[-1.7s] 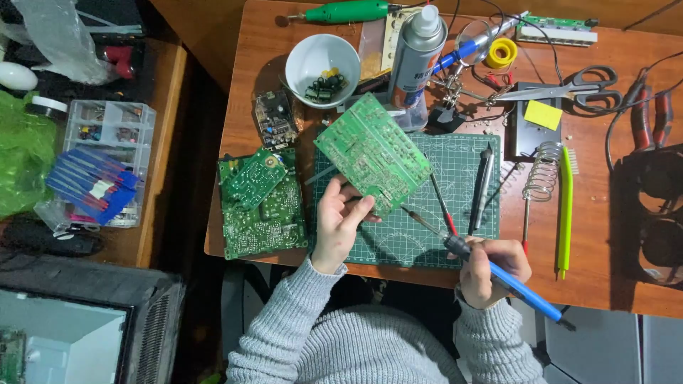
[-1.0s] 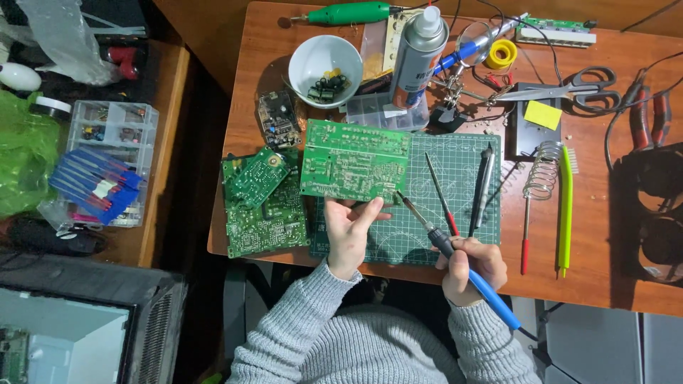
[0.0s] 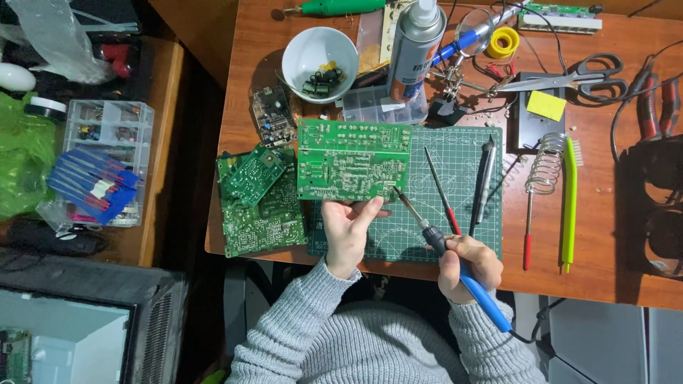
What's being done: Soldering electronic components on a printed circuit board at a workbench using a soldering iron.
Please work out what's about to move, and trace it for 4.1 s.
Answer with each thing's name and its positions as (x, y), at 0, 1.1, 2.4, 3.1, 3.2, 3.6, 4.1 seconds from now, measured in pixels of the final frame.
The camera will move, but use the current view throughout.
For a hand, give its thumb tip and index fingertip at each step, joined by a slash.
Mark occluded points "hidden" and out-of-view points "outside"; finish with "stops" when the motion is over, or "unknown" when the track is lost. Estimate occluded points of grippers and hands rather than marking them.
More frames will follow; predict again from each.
light green rectangular circuit board: (353, 160) (350, 174) (343, 168) (344, 170) stops

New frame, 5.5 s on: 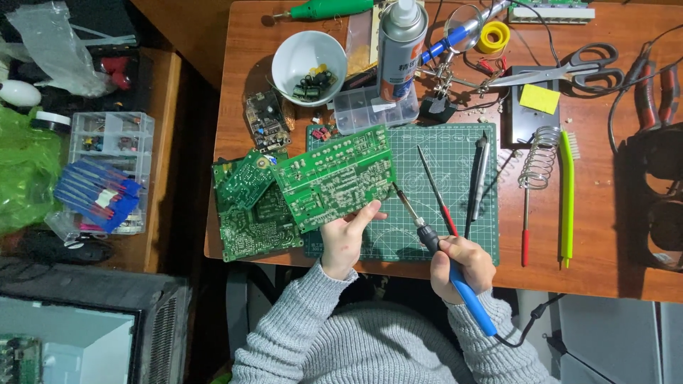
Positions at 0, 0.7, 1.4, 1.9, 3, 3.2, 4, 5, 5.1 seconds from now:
right hand: (440, 249)/(440, 248) (442, 251)/(441, 249) (447, 258)/(446, 253) (442, 254)/(443, 250) (447, 253)/(447, 250) (443, 250)/(444, 247) (449, 259)/(448, 253) (435, 251)/(436, 250) (435, 251)/(436, 249)

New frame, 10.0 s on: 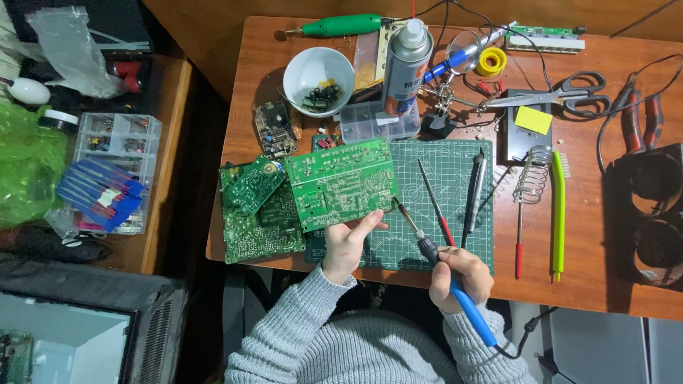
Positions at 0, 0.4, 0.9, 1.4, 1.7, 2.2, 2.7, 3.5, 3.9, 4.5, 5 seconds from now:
left hand: (372, 223)/(365, 209) (374, 223)/(366, 210) (371, 230)/(366, 221) (373, 225)/(366, 214) (376, 223)/(370, 214) (375, 225)/(368, 214) (371, 228)/(363, 214) (373, 225)/(364, 213) (374, 223)/(361, 224) (379, 218)/(358, 241) (377, 214)/(352, 250)

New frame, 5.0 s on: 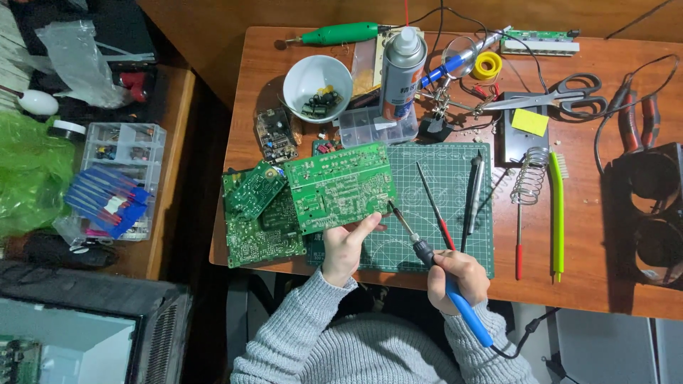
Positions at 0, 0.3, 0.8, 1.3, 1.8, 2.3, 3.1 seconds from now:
left hand: (376, 218)/(352, 253) (376, 218)/(358, 251) (376, 218)/(359, 252) (369, 233)/(362, 223) (371, 233)/(365, 224) stops

